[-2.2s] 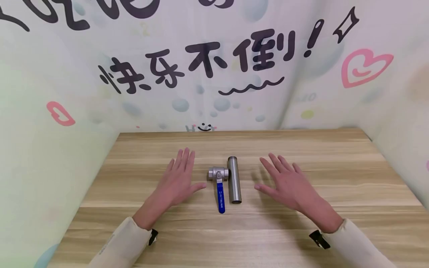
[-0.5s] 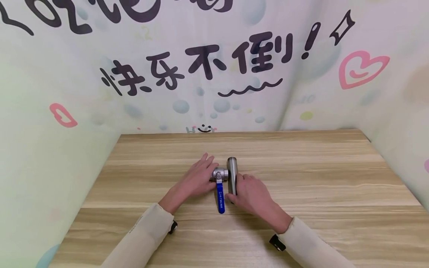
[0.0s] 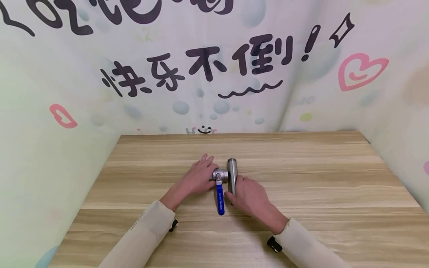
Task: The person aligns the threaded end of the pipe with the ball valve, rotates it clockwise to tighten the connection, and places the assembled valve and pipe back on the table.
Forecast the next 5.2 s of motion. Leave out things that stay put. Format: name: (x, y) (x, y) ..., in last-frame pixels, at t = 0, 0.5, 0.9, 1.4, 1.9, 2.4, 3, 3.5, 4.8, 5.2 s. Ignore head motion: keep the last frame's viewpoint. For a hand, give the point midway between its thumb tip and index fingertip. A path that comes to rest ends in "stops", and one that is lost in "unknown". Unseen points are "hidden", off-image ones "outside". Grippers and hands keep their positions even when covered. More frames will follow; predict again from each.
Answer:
steel ball valve with blue handle: (219, 179) (219, 179) (218, 179) (215, 172) (213, 165) (210, 162) (206, 157) stops
threaded steel pipe: (233, 180) (234, 180) (236, 177) (236, 171) (236, 165) (245, 155) (251, 149) (253, 148) (246, 150) (246, 150)
left hand: (216, 175) (215, 175) (215, 174) (212, 168) (210, 164) (208, 159) (204, 153) (202, 149) stops
right hand: (232, 190) (234, 191) (239, 191) (241, 180) (241, 164) (251, 154) (264, 147) (267, 146) (260, 147) (260, 146)

